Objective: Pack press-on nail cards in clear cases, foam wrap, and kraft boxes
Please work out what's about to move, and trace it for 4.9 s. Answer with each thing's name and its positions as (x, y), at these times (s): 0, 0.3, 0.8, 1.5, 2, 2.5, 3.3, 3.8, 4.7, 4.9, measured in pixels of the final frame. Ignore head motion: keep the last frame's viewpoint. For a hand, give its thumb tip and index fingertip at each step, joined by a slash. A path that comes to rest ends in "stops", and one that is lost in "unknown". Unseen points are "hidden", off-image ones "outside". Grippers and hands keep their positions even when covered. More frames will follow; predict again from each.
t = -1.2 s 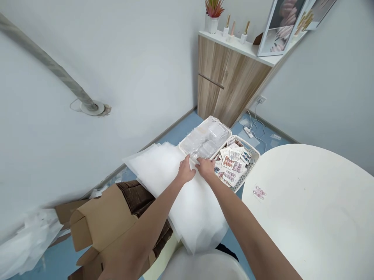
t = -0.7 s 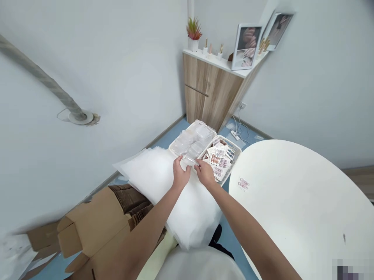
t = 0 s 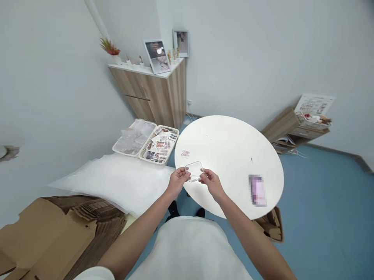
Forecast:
clear plastic hinged case: (194, 170) (219, 184) (226, 191) (229, 189) (239, 187) (240, 186) (241, 185) (235, 187) (225, 187) (224, 186)
left hand: (190, 174)/(189, 170) (215, 186)/(212, 181) (223, 187)/(223, 182) (224, 198)/(223, 180) (235, 197)/(236, 178) (239, 197)/(237, 176) (239, 195)/(234, 175) (231, 193)/(227, 184) (221, 193)/(218, 186) (219, 193)/(217, 187)
right hand: (202, 175)/(200, 171) (228, 189)/(225, 183) (233, 188)/(228, 183) (238, 192)/(235, 185) (243, 199)/(242, 180) (244, 200)/(243, 186) (250, 190)/(245, 182) (251, 180)/(240, 180) (232, 193)/(231, 187) (230, 194)/(229, 187)

